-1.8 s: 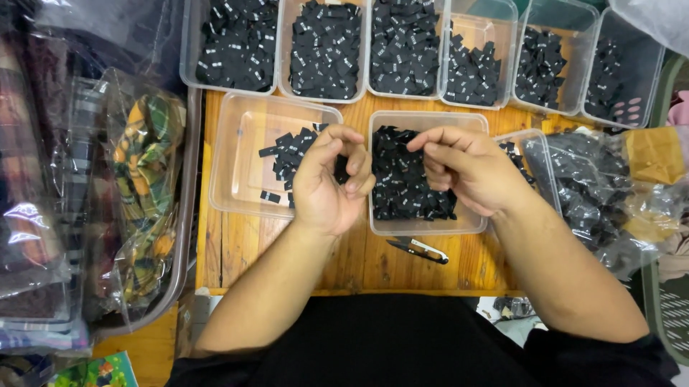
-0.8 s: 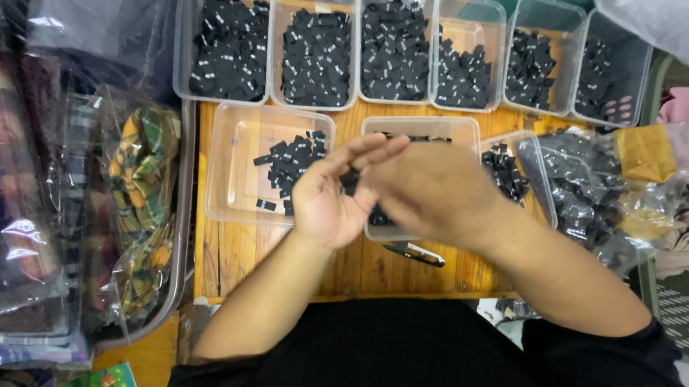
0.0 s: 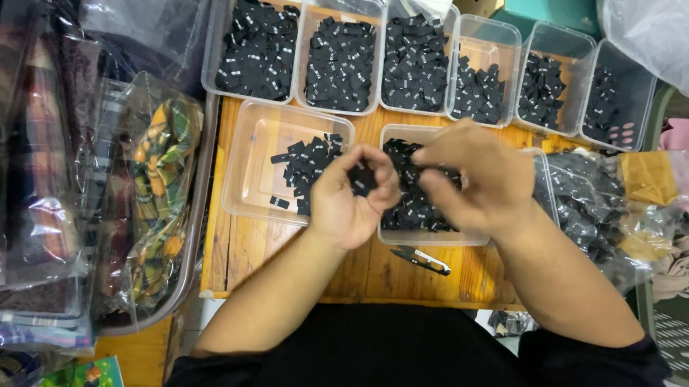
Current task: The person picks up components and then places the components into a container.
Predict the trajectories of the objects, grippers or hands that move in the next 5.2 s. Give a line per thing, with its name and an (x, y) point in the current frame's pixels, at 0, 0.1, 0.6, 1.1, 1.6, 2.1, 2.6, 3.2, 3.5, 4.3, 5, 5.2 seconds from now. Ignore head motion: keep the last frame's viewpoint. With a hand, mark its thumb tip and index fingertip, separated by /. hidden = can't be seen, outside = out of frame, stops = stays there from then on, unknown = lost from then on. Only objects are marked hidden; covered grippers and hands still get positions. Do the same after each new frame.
handful of small black labels: (362, 178) (352, 175) (354, 172) (352, 172) (351, 169) (357, 173) (357, 173) (364, 180) (376, 184) (371, 177) (367, 182) (368, 183)
small black label: hidden hidden hidden hidden hidden hidden hidden (437, 187) (412, 182) (382, 165) hidden hidden
left hand: (357, 148)/(380, 160) (348, 141)/(360, 164) (346, 136)/(359, 161) (344, 134)/(355, 164) (342, 143)/(355, 159) (353, 150)/(366, 162) (353, 153)/(368, 163) (362, 160)/(384, 162) (375, 164)/(419, 150) (370, 154)/(407, 139) (382, 168)/(398, 137) (381, 165)/(398, 135)
right hand: (421, 178)/(416, 162) (430, 152)/(427, 146) (394, 180)/(396, 169) (407, 173)/(397, 159) (465, 171)/(449, 178) (475, 175)/(477, 178) (451, 174)/(461, 187) (433, 202)/(434, 193) (412, 197)/(416, 185) (453, 165)/(447, 148) (495, 176)/(486, 187) (469, 176)/(477, 190)

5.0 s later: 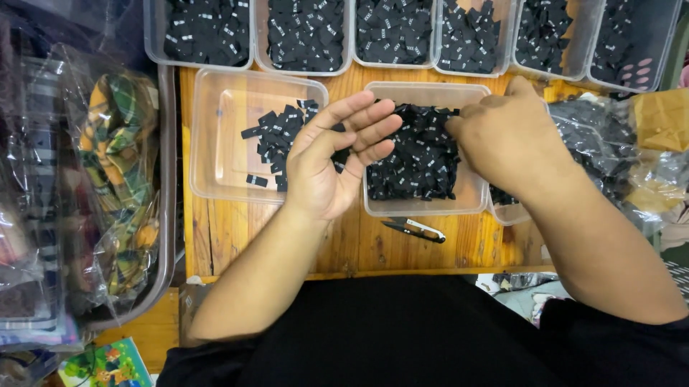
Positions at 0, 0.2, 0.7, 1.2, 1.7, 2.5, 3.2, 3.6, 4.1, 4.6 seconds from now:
left hand: (355, 137)/(371, 99) (354, 133)/(370, 97) (354, 132)/(371, 97) (348, 122)/(392, 108) (319, 117)/(355, 112) (322, 113)/(353, 117) (325, 113)/(377, 104) (338, 116)/(385, 106) (324, 113)/(372, 98) (323, 114)/(371, 99)
right hand: (488, 134)/(479, 147) (460, 136)/(469, 151) (439, 151)/(457, 154) (365, 148)/(372, 138) (423, 119)/(419, 113) (431, 181)/(432, 177) (389, 168)/(385, 154) (394, 118)/(388, 119) (452, 158)/(453, 168) (442, 159)/(421, 160)

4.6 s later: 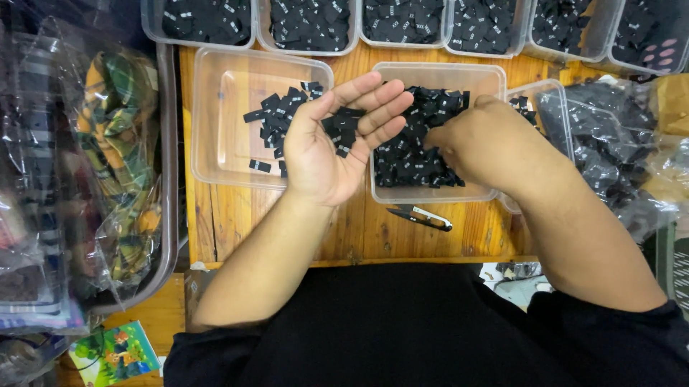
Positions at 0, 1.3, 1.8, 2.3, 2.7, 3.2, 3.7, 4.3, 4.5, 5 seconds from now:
handful of small black labels: (341, 129) (364, 141) (335, 128) (335, 127) (334, 128) (339, 130) (348, 135) (358, 130) (361, 132) (369, 147)
left hand: (329, 97)/(380, 80) (357, 109)/(400, 96) (332, 93)/(348, 113) (327, 87)/(345, 114) (327, 89)/(345, 115) (326, 91)/(351, 115) (341, 101)/(385, 93) (353, 107)/(396, 85) (357, 113)/(400, 84) (377, 129)/(404, 92)
right hand: (451, 145)/(429, 147) (392, 112)/(369, 109) (436, 145)/(421, 142) (442, 154)/(437, 150) (439, 155)/(437, 149) (434, 142)/(426, 132) (406, 121)/(409, 129) (442, 110)/(443, 92) (412, 139)/(413, 129) (396, 132)/(396, 122)

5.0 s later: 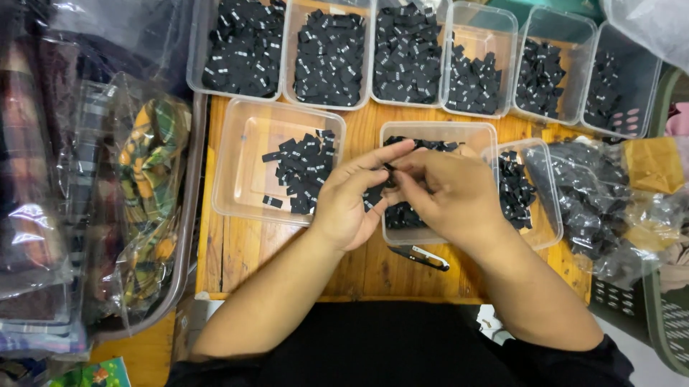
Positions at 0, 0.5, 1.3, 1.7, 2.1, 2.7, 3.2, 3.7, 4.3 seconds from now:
handful of small black labels: (375, 190) (359, 178) (363, 179) (363, 179) (373, 189) (366, 188) (369, 189) (364, 187) (362, 184)
left hand: (382, 175)/(407, 146) (364, 152)/(383, 132) (366, 156)/(392, 139) (366, 159)/(392, 138) (370, 166)/(408, 147) (375, 159)/(394, 140) (383, 180)/(395, 139) (367, 173)/(389, 137) (351, 148)/(394, 142)
right hand: (400, 178)/(399, 170) (537, 178)/(535, 179) (460, 172)/(459, 181) (467, 172)/(464, 185) (425, 163)/(430, 177) (466, 141)/(465, 144) (433, 153)/(448, 165) (437, 154)/(444, 163) (392, 172)/(395, 177)

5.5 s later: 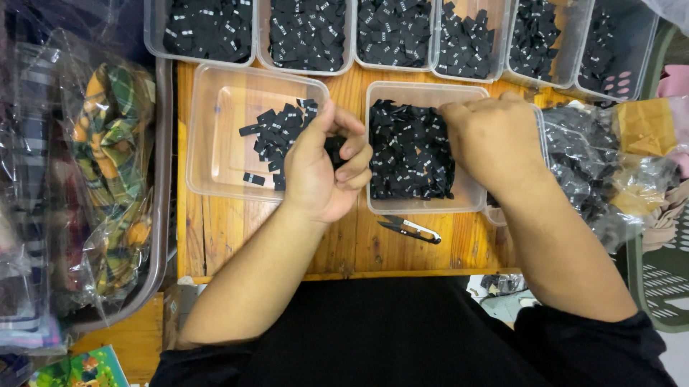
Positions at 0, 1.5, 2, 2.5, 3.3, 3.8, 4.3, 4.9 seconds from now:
handful of small black labels: (336, 152) (356, 161) (358, 163) (362, 166) (367, 181) (366, 173) (358, 166) (355, 162)
small black label: hidden (411, 151) (405, 158) (409, 160) (415, 163) (382, 170) hidden hidden
left hand: (325, 102)/(359, 129) (392, 152)/(405, 145) (399, 161)/(404, 152) (398, 166)/(402, 164) (377, 138)/(402, 154) (361, 126)/(407, 138) (362, 127)/(398, 128) (349, 120)/(389, 122)
right hand: (457, 115)/(454, 122) (427, 162)/(420, 157) (417, 161)/(412, 160) (425, 163)/(427, 167) (421, 166)/(417, 157) (393, 174)/(383, 169) (508, 88)/(437, 85) (463, 150)/(450, 93)

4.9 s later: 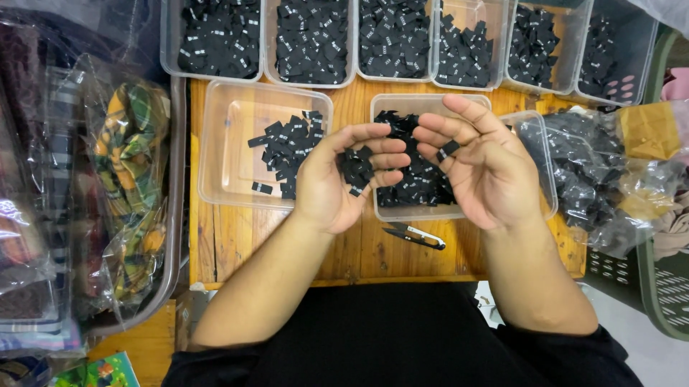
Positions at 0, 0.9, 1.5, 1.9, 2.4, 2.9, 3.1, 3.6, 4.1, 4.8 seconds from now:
handful of small black labels: (356, 169) (290, 163) (305, 161) (281, 149) hidden hidden hidden hidden hidden hidden
small black label: hidden hidden hidden hidden hidden hidden hidden hidden (438, 157) (431, 176)
left hand: (350, 129)/(389, 130) (255, 125)/(292, 154) (258, 124)/(317, 118) (257, 105)/(284, 140) (316, 121)/(325, 122) (410, 162)/(417, 162) (398, 177)/(424, 167) (405, 168)/(424, 159) (436, 171)/(432, 153) (427, 184)/(424, 167)
right hand: (460, 156)/(446, 102) outside (415, 51)/(382, 44) (523, 150)/(521, 139) (525, 157)/(525, 146) (440, 141)/(436, 142) (436, 134)/(434, 139) (432, 132)/(438, 142) (446, 165)/(437, 163) (436, 182)/(445, 153)

